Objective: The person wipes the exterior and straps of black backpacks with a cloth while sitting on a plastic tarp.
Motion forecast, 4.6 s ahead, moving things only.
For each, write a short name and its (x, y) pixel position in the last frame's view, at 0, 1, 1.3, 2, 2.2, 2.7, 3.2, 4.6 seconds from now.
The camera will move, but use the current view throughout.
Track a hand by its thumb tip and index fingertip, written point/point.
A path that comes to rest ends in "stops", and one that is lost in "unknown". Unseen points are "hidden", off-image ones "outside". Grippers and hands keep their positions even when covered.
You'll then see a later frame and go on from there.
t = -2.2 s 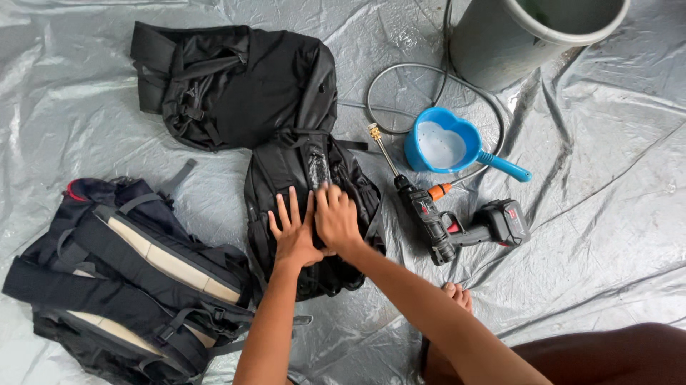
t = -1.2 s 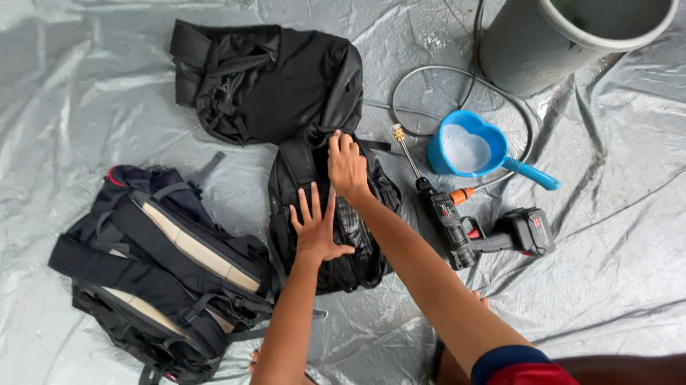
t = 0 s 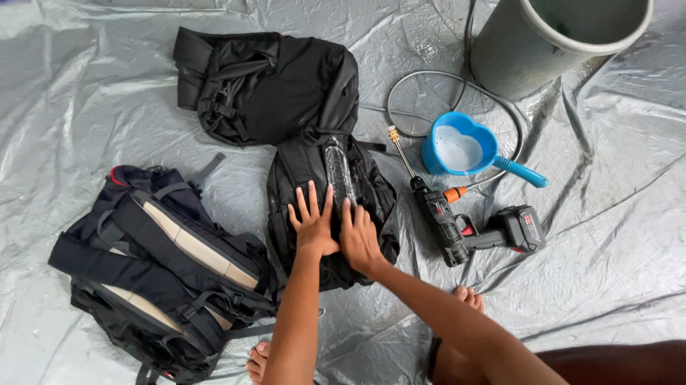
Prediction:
small dark scrub brush: (352, 210) (330, 137) (346, 174) (350, 178) (339, 133) (345, 189) (346, 205) (353, 228)
left hand: (335, 248)/(330, 187) (351, 247)/(331, 188) (349, 250)/(331, 188) (350, 247)/(330, 186) (350, 249)/(330, 186) (347, 248)/(329, 185) (336, 247)/(330, 182) (338, 232)/(336, 185)
right hand: (345, 225)/(347, 199) (328, 152)/(321, 129) (338, 189)/(339, 167) (342, 186)/(347, 169) (331, 147)/(338, 126) (337, 202)/(341, 181) (342, 221)/(341, 198) (349, 247)/(350, 221)

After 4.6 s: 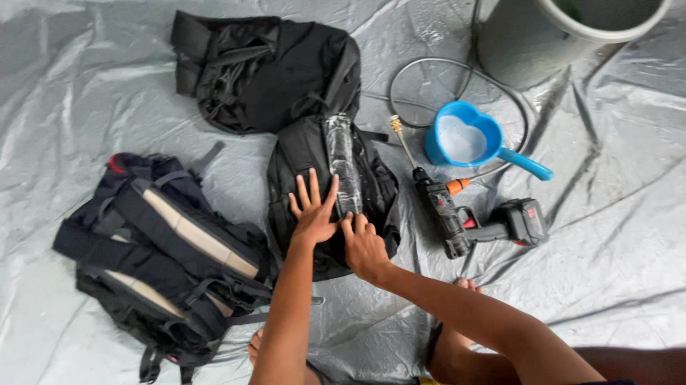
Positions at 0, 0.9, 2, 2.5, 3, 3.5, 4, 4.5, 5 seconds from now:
small dark scrub brush: (353, 220) (351, 216) (356, 244) (347, 223) (351, 188) (350, 184) (346, 191) (350, 214) (355, 223)
left hand: (338, 224)/(337, 177) (338, 216)/(336, 178) (339, 197)/(333, 176) (333, 200)/(330, 177) (331, 208)/(337, 180) (327, 210)/(335, 179) (333, 213)/(337, 179) (339, 208)/(337, 179) (339, 208)/(339, 180)
right hand: (349, 239)/(350, 213) (348, 232)/(346, 209) (352, 262)/(351, 239) (340, 237)/(340, 216) (343, 201)/(349, 180) (343, 193)/(350, 175) (339, 203)/(342, 185) (342, 227)/(345, 207) (345, 237)/(350, 216)

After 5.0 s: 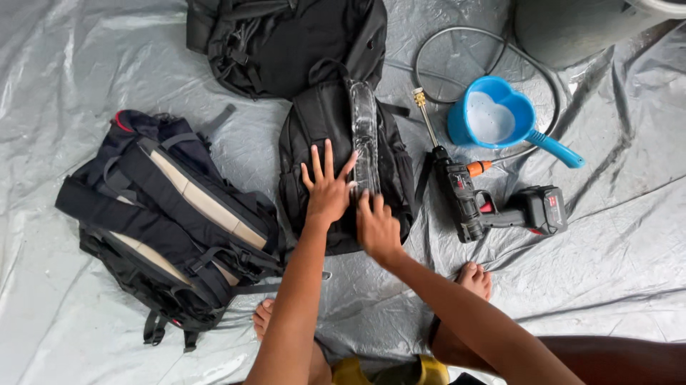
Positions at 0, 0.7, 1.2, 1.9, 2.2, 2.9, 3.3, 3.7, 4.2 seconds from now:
small dark scrub brush: (370, 198) (378, 210) (381, 185) (383, 209) (374, 151) (367, 157) (367, 166) stops
left hand: (354, 182)/(356, 152) (357, 206)/(356, 149) (366, 209)/(355, 167) (367, 231)/(361, 185) (368, 229)/(358, 184) (366, 235)/(356, 186) (356, 227)/(327, 169) (348, 209)/(313, 163) (346, 186)/(315, 156)
right hand: (358, 212)/(365, 191) (368, 226)/(373, 205) (372, 196)/(379, 176) (375, 220)/(382, 201) (364, 159)/(373, 143) (354, 169)/(363, 150) (354, 182)/(361, 162) stops

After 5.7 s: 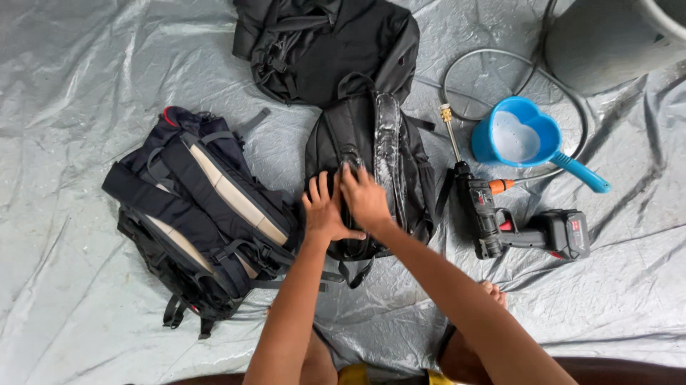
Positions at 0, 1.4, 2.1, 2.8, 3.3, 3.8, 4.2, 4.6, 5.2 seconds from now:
small dark scrub brush: (352, 169) (360, 227) (356, 183) (353, 157) (353, 190) (356, 202) (365, 191) (365, 172) (357, 169)
left hand: (364, 237)/(337, 176) (347, 218)/(338, 157) (352, 219)/(336, 155) (351, 220)/(337, 157) (341, 217)/(337, 155) (341, 215)/(338, 154) (343, 217)/(347, 156) (354, 220)/(341, 161) (356, 218)/(343, 162)
right hand: (342, 185)/(343, 165) (353, 240)/(349, 222) (352, 193)/(348, 177) (345, 167)/(346, 151) (348, 200)/(344, 185) (347, 213)/(348, 196) (355, 198)/(359, 182) (356, 180)/(360, 163) (351, 176)/(352, 161)

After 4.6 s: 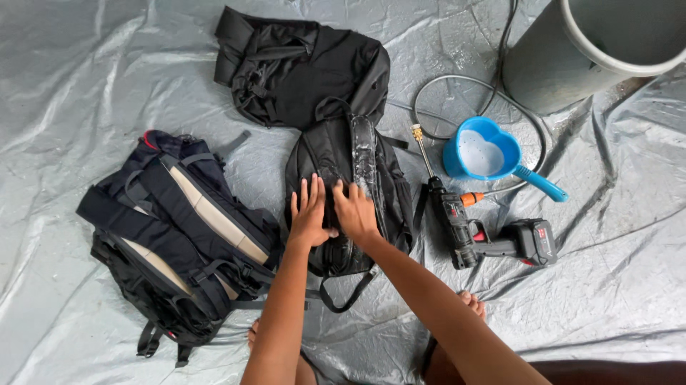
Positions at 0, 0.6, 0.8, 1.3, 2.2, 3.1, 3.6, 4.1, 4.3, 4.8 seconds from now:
small dark scrub brush: (344, 189) (336, 186) (330, 162) (339, 165) (330, 175) (364, 180) (470, 141) (478, 124) (406, 136) (323, 159)
right hand: (336, 197)/(339, 181) (331, 193)/(332, 179) (322, 170)/(325, 156) (330, 173)/(334, 157) (320, 183)/(325, 168) (353, 184)/(362, 178) (465, 153)/(482, 149) (470, 140)/(484, 123) (400, 152)/(410, 133) (319, 173)/(324, 151)

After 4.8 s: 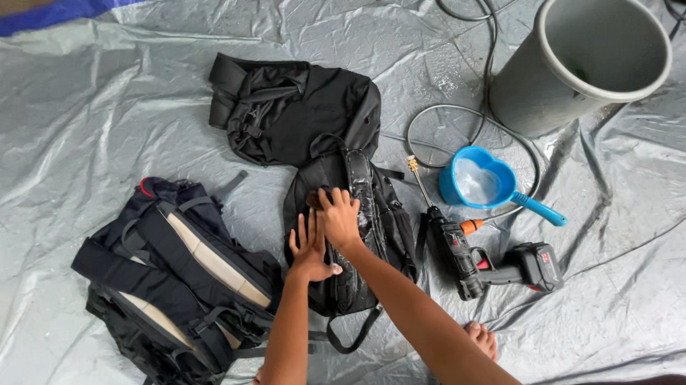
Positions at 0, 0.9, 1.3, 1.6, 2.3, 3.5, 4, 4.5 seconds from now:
small dark scrub brush: (319, 198) (323, 186) (320, 169) (326, 201) (329, 201) (317, 181) (310, 169) (324, 190)
right hand: (316, 213)/(320, 191) (315, 199)/(317, 178) (312, 179)/(313, 160) (315, 214)/(318, 193) (318, 214)/(321, 194) (309, 194)/(309, 175) (305, 179)/(302, 160) (314, 201)/(314, 181)

